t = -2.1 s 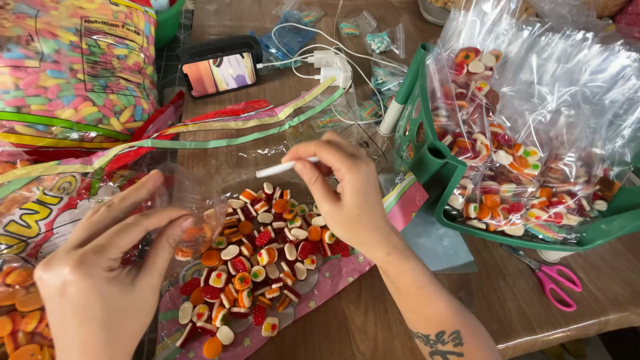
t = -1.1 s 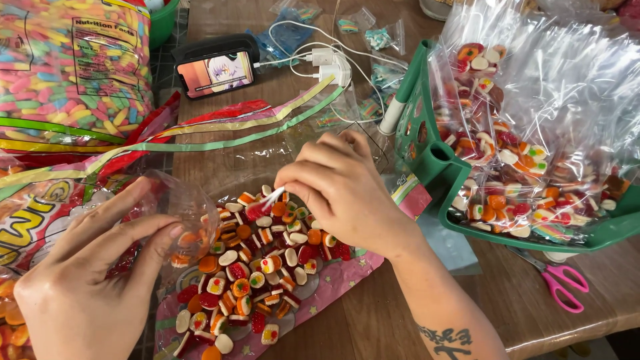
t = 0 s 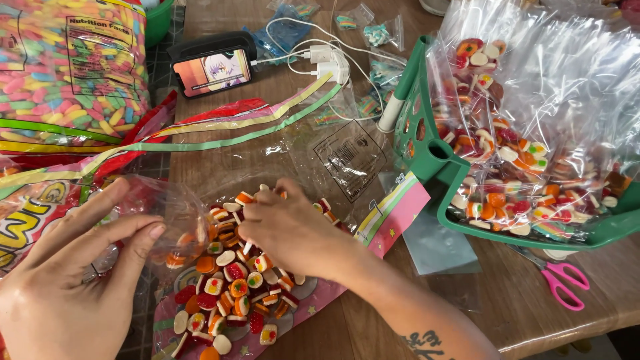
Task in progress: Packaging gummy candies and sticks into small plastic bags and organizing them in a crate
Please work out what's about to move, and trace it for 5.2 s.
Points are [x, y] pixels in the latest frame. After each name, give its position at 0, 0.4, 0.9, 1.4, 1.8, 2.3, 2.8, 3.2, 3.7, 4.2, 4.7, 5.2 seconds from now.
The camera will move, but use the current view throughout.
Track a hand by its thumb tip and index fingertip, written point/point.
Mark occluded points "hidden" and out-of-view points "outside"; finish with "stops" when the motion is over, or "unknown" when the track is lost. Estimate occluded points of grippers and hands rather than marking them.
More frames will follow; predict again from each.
white plastic tweezers: [247, 247] [284, 223] [264, 245] [274, 229] [285, 214] [270, 203] [251, 189] [261, 186] [270, 184] [261, 207] [257, 195] [253, 181]
small clear plastic candy bag: [170, 225] [171, 223] [169, 222] [170, 222] [177, 223] [176, 221] [206, 220] [183, 221] [188, 218] [171, 227] [174, 228] [186, 226]
left hand: [148, 219]/[148, 215] [157, 222]/[157, 215] [152, 219]/[153, 215] [156, 220]/[155, 218] [166, 224]/[160, 217] [167, 226]/[160, 218] [208, 234]/[206, 227] [174, 231]/[170, 219] [184, 232]/[180, 222] [157, 226]/[151, 218] [165, 227]/[157, 220] [177, 235]/[177, 223]
right hand: [265, 241]/[251, 240] [302, 223]/[295, 220] [270, 242]/[275, 243] [274, 244]/[269, 247] [291, 221]/[286, 206] [283, 251]/[282, 261] [263, 184]/[255, 182] [297, 212]/[281, 222] [270, 183]/[265, 185] [269, 209]/[261, 200] [266, 211]/[259, 214] [256, 191]/[249, 174]

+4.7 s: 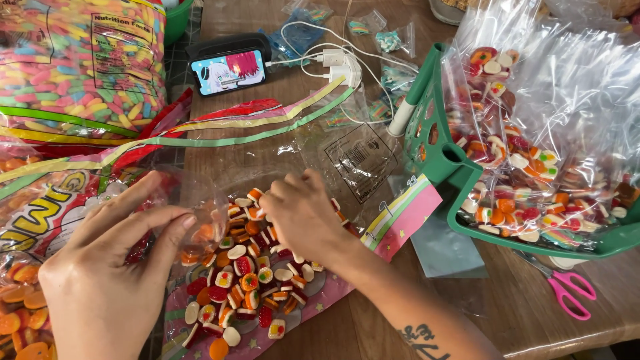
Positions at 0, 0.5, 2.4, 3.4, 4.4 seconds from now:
white plastic tweezers: [274, 190] [272, 176] hidden hidden [612, 335]
small clear plastic candy bag: [195, 218] [207, 217] outside [552, 61] [544, 77]
left hand: [187, 216]/[180, 209] [199, 225]/[199, 213] outside [549, 87]/[542, 96] [614, 214]/[621, 196]
right hand: [279, 207]/[272, 210] [275, 186]/[269, 169] outside outside [622, 344]/[600, 328]

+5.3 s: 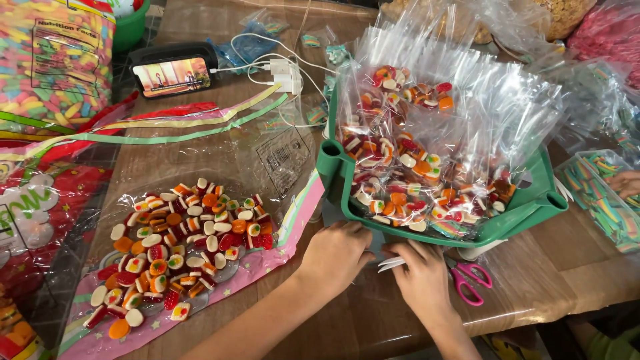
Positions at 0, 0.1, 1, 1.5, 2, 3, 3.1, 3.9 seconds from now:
white plastic tweezers: [392, 263] [393, 265] [409, 314] [351, 266] [232, 255] [118, 187] [132, 169] hidden
small clear plastic candy bag: [368, 248] [368, 248] [369, 272] [287, 271] outside [107, 185] [102, 186] [59, 176]
left hand: [368, 258]/[361, 250] [372, 256]/[363, 253] [356, 287]/[360, 287] [256, 301]/[251, 288] outside [110, 212]/[115, 205] [104, 208]/[102, 200] [66, 189]/[64, 182]
right hand: [391, 256]/[389, 254] [390, 254]/[391, 257] [374, 303]/[383, 275] [310, 288]/[313, 228] [240, 260]/[240, 243] [138, 189]/[144, 183] [143, 177]/[144, 170] [176, 249]/[172, 255]

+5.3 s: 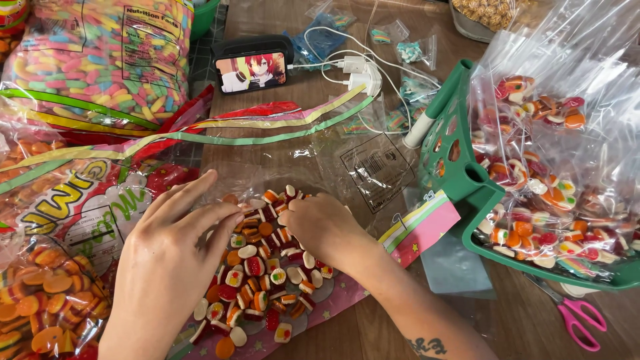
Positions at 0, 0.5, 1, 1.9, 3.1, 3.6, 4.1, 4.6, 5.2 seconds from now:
white plastic tweezers: hidden [300, 190] [300, 224] [290, 198] [274, 197] [276, 200] [279, 203] [287, 196] [298, 187]
small clear plastic candy bag: [232, 195] [248, 202] [239, 197] [248, 204] [247, 200] [236, 197] [247, 198] stops
left hand: [234, 219]/[235, 205] [254, 226]/[253, 221] [241, 222]/[243, 210] [258, 227]/[258, 220] [249, 226]/[249, 215] [229, 215]/[229, 203] [247, 226]/[246, 216] [233, 222]/[234, 209] [242, 224]/[242, 213]
right hand: [310, 215]/[308, 236] [300, 188]/[302, 188] [319, 224]/[317, 228] [288, 202]/[291, 196] [276, 204]/[274, 191] [306, 217]/[300, 233] [278, 208]/[273, 193] [297, 204]/[300, 212] [302, 186]/[298, 190]

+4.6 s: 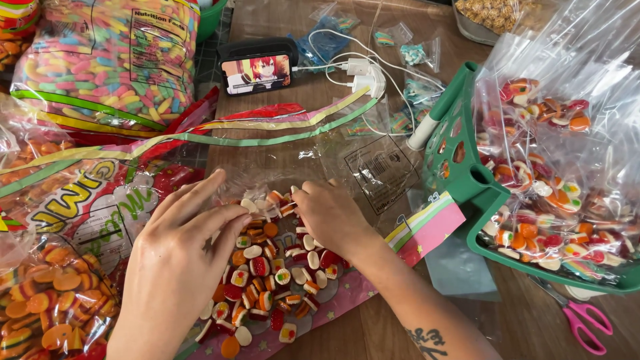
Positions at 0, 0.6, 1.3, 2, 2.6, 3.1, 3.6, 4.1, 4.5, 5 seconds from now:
white plastic tweezers: [294, 196] [304, 187] [289, 215] [309, 191] [310, 175] [299, 194] [289, 192] [276, 191] [287, 227] [297, 215]
right hand: [302, 205]/[304, 213] [308, 187]/[304, 190] [291, 220]/[298, 220] [309, 196]/[309, 193] [310, 187]/[302, 178] [298, 202]/[304, 210] [287, 207]/[286, 211] [285, 204]/[278, 189] [288, 231]/[298, 239] [285, 236]/[287, 247]

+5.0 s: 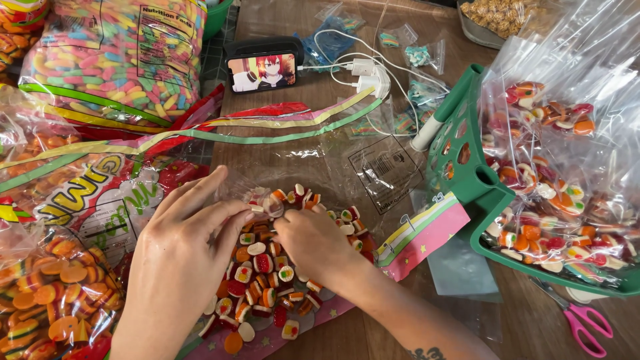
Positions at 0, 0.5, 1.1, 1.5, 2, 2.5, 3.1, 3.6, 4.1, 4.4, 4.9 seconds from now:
white plastic tweezers: [302, 213] [317, 196] [312, 183] [379, 157] [535, 299] [448, 299] hidden hidden hidden hidden [508, 332]
small clear plastic candy bag: [255, 197] [256, 200] [255, 200] [238, 201] [281, 251] [405, 314] [500, 357] [635, 89] [566, 101] [589, 107] [611, 112]
empty clear plastic bag: hidden hidden hidden hidden [481, 271] [481, 271] [481, 271] [481, 271] [481, 271] [481, 271] [474, 292]
left hand: [244, 215]/[244, 204] [246, 215]/[246, 203] [250, 215]/[249, 205] [240, 204]/[241, 192] [255, 206]/[264, 199] [444, 337]/[444, 320] outside [319, 346]/[317, 300] [374, 358]/[380, 349] outside/[444, 342] [452, 311]/[454, 304]
right hand: [289, 234]/[290, 245] [325, 192]/[326, 198] [310, 188]/[308, 185] [385, 170]/[377, 159] [538, 312]/[524, 321] [390, 342]/[450, 327] outside/[502, 330] [580, 108]/outside [548, 133]/[564, 109] [580, 125]/[610, 104] [500, 329]/[526, 320]

